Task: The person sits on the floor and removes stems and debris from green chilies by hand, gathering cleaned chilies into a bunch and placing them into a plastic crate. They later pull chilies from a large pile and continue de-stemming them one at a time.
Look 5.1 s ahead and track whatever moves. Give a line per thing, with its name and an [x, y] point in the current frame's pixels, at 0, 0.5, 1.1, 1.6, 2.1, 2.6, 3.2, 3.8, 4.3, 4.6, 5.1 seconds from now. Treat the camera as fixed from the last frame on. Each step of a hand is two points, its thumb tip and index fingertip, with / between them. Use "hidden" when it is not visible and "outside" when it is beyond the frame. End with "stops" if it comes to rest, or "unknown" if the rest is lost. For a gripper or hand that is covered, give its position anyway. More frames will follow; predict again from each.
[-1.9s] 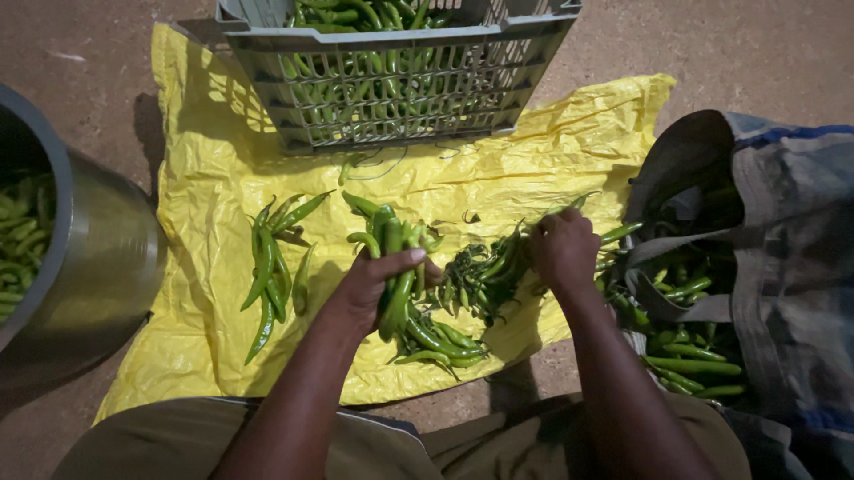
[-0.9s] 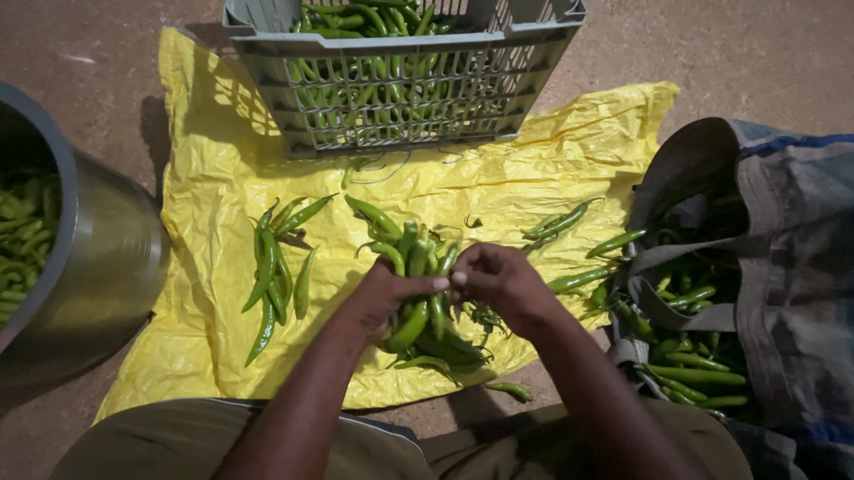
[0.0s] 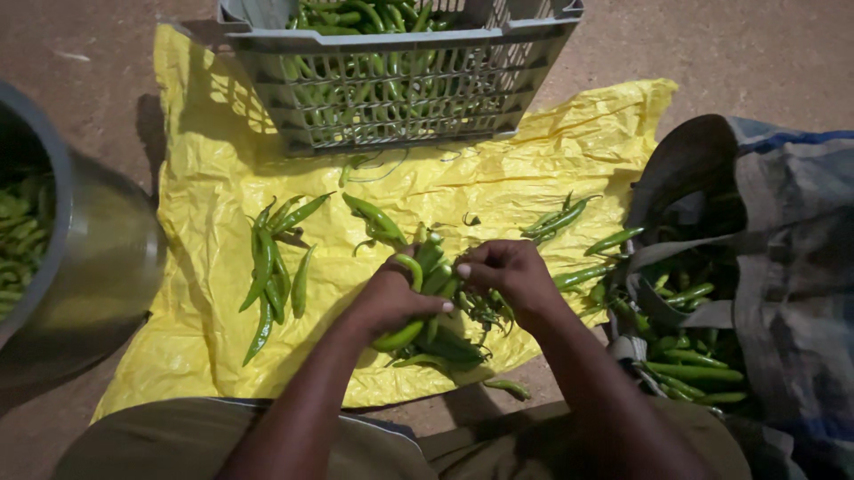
bunch of green chilies: [419, 287] [420, 289] [404, 281] [416, 289] [412, 281] [397, 271] [367, 256] [369, 257] [374, 255] [386, 263] [420, 291]
green chili: [560, 219] [560, 219] [515, 214] [437, 287] [430, 266] [412, 245] hidden hidden hidden hidden hidden
small green chili: hidden hidden hidden hidden hidden hidden hidden hidden hidden [531, 244] [459, 281]
left hand: [448, 308]/[440, 252] [449, 305]/[434, 268] [436, 280]/[430, 256] [438, 294]/[446, 271] [436, 283]/[432, 257] [412, 264]/[422, 238] [367, 243]/[400, 212] [367, 241]/[390, 212] [380, 245]/[402, 218] [391, 254]/[418, 230] [439, 295]/[456, 267]
right hand: [463, 267]/[463, 269] [506, 222]/[526, 224] [514, 231]/[525, 211] [481, 237]/[462, 249] [519, 227]/[543, 196] [498, 246]/[502, 228] [489, 260]/[498, 256] [509, 267]/[527, 261] [541, 275]/[542, 261] [546, 251]/[543, 249] [473, 262]/[470, 264]

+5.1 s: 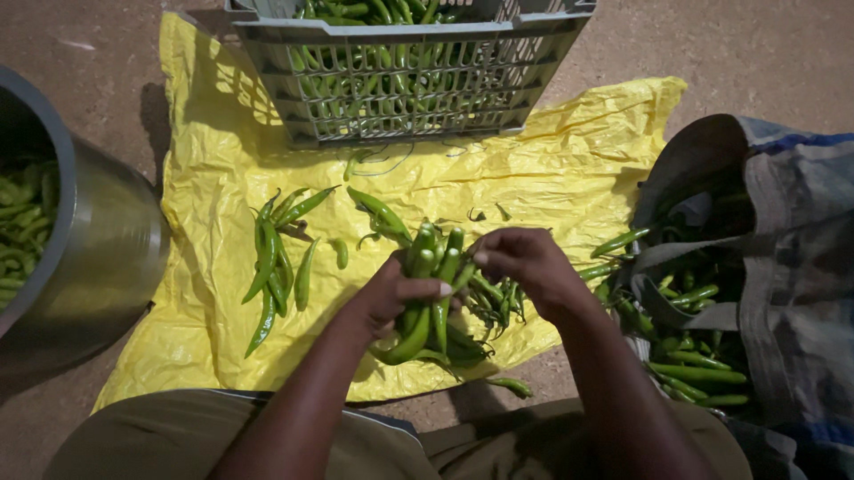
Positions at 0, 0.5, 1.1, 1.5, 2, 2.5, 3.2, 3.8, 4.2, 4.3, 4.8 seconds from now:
bunch of green chilies: [424, 287] [418, 284] [401, 270] [396, 261] [379, 254] [415, 277] [348, 128] [376, 10] stops
long green chili: [595, 272] [595, 272] [561, 237] [540, 214] [384, 208] hidden hidden hidden hidden hidden hidden
thick green chili: [378, 211] [378, 211] [378, 211] [378, 211] [378, 211] [378, 211] [378, 211] [378, 211] [378, 211] [429, 227] [519, 256]
left hand: [443, 291]/[461, 263] [435, 283]/[441, 265] [416, 259]/[425, 244] [402, 255]/[419, 225] [382, 252]/[408, 215] [416, 278]/[447, 253] [315, 61]/[354, 48] outside/[328, 11] [379, 225]/[397, 212] [388, 230]/[395, 225] [444, 279]/[428, 262]
right hand: [478, 259]/[475, 261] [479, 249]/[487, 248] [534, 292]/[540, 284] [550, 242]/[554, 221] [448, 301]/[444, 291] [466, 272]/[469, 274] [498, 258]/[518, 263] [492, 266]/[507, 261] [492, 270]/[503, 262] [489, 270]/[500, 258] [477, 258]/[469, 248]

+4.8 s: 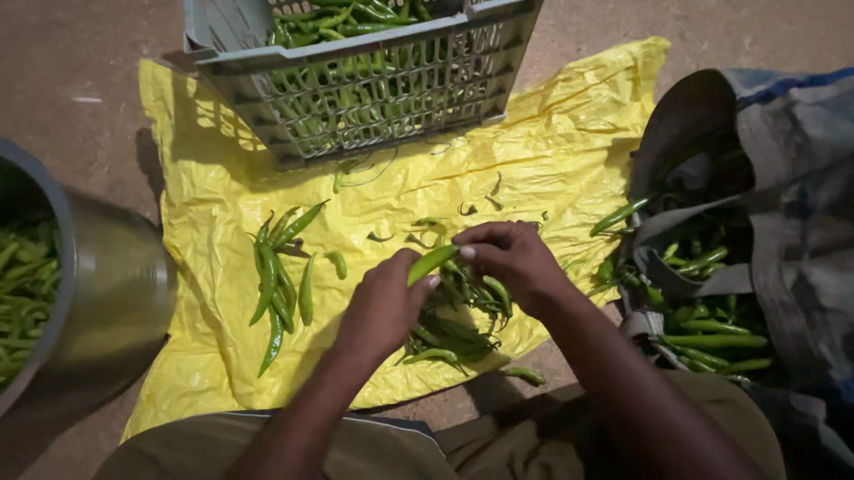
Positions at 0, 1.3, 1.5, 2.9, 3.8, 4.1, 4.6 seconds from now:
thick green chili: [430, 264] [310, 232] [308, 233] [336, 260] hidden hidden hidden
left hand: [435, 279]/[418, 264] [405, 238]/[397, 250] [407, 238]/[404, 248] [419, 255]/[421, 255] [437, 251]/[444, 262] [436, 252]/[440, 263] [430, 256]/[433, 258]
right hand: [465, 254]/[457, 245] [461, 273]/[454, 261] [450, 278]/[447, 265] [457, 261]/[443, 234] [459, 252]/[460, 249] [452, 255]/[447, 252] [484, 219]/[501, 236]

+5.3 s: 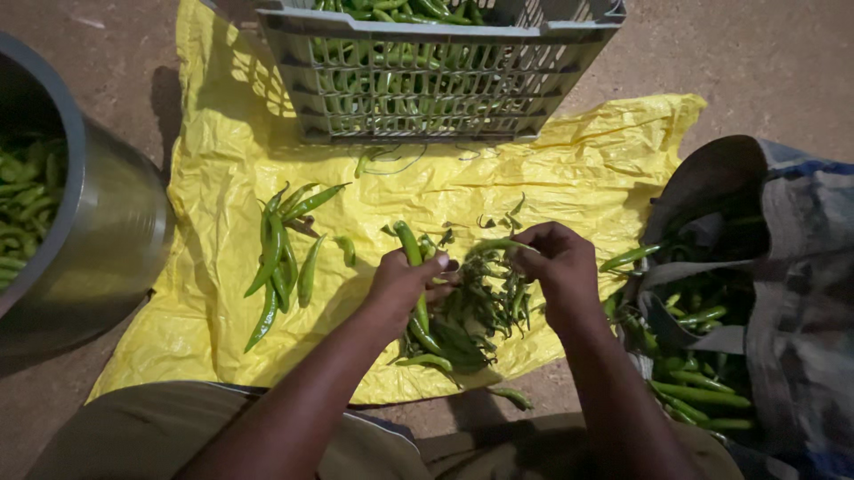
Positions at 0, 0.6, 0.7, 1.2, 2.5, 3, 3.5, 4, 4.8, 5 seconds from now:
bunch of green chilies: [415, 269] [433, 262] [438, 265] [407, 243] [428, 267] [455, 268] [437, 267] [445, 277] [467, 288] [464, 277]
slender green chili: [496, 247] [461, 261] [460, 268] [422, 241] hidden hidden hidden hidden hidden hidden
green chili: hidden hidden hidden hidden [514, 270] [488, 275] [468, 259] [469, 257] hidden hidden
left hand: [446, 256]/[447, 256] [465, 276]/[457, 267] [467, 284]/[455, 272] [442, 249]/[423, 245] [461, 263]/[461, 263] [482, 296]/[467, 272] [472, 281]/[460, 266] [467, 274]/[465, 276] [451, 300]/[468, 266] [457, 292]/[453, 271]
right hand: [514, 251]/[517, 244] [483, 260]/[477, 260] [478, 260]/[475, 265] [478, 274]/[496, 281] [513, 254]/[513, 265] [505, 242]/[509, 275] [553, 224]/[554, 241] [526, 257]/[529, 254] [491, 288]/[499, 280] [485, 279]/[494, 281]

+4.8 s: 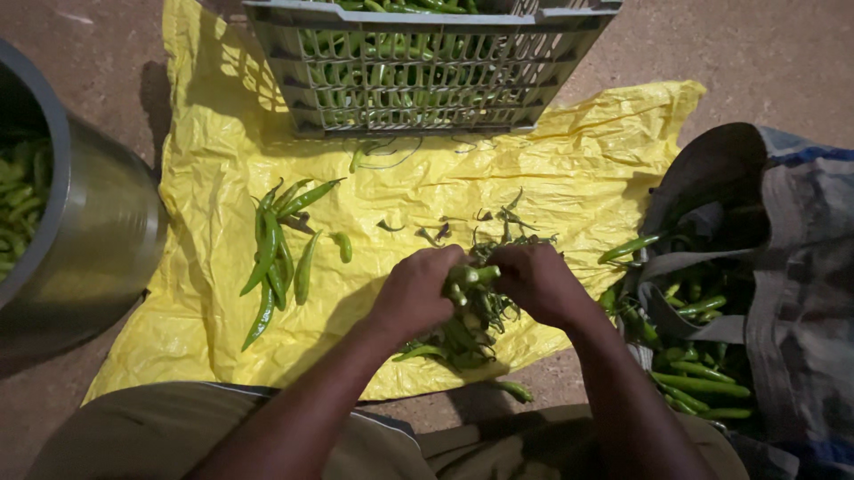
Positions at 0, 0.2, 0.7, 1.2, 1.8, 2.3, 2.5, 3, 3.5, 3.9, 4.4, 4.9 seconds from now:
bunch of green chilies: [464, 283] [461, 272] [435, 263] [423, 264] [421, 266] [438, 277] [432, 267] [433, 270] [442, 268] [440, 271] [426, 265] [421, 259]
small green chili: [552, 297] [552, 297] [552, 297] hidden hidden [475, 262] [469, 257] hidden hidden hidden hidden hidden
left hand: [449, 295]/[465, 261] [455, 287]/[451, 265] [467, 274]/[452, 262] [451, 250]/[463, 250] [450, 252]/[460, 249] [469, 278]/[473, 278] [462, 265]/[462, 268] [458, 271]/[468, 267] [465, 276]/[459, 267] [464, 273]/[465, 273] [454, 264]/[458, 256] [449, 255]/[453, 246]
right hand: [489, 282]/[497, 274] [483, 273]/[492, 275] [546, 255]/[556, 242] [543, 286]/[547, 280] [529, 284]/[534, 278] [497, 253]/[504, 257] [512, 242]/[527, 249] [480, 285]/[485, 283] [490, 270]/[491, 267] [490, 258]/[490, 257] [482, 292]/[493, 293] [485, 263]/[486, 267]

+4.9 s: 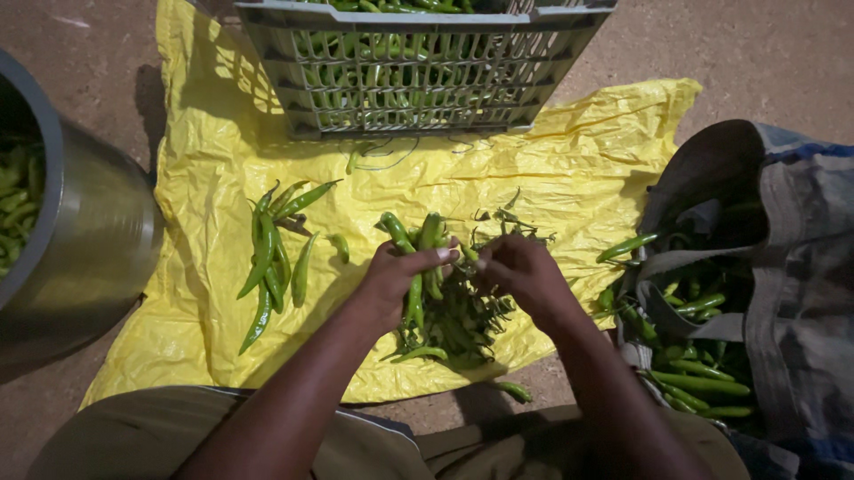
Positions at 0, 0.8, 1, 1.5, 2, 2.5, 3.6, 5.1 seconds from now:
bunch of green chilies: [418, 260] [424, 266] [437, 273] [430, 280] [410, 255] [422, 260] [415, 254] [441, 252]
small pale green chili: [468, 253] [461, 256] [470, 263] [462, 270] hidden hidden hidden hidden
left hand: [446, 256]/[450, 247] [450, 273]/[449, 259] [456, 289]/[462, 271] [458, 291]/[469, 279] [440, 251]/[441, 251] [451, 267]/[444, 261] [443, 255]/[436, 247] [457, 269]/[447, 236]
right hand: [483, 264]/[484, 268] [486, 242]/[481, 255] [489, 240]/[488, 255] [477, 262]/[481, 266] [474, 277]/[485, 276] [479, 274]/[478, 272] [532, 233]/[542, 240] [495, 258]/[493, 246]

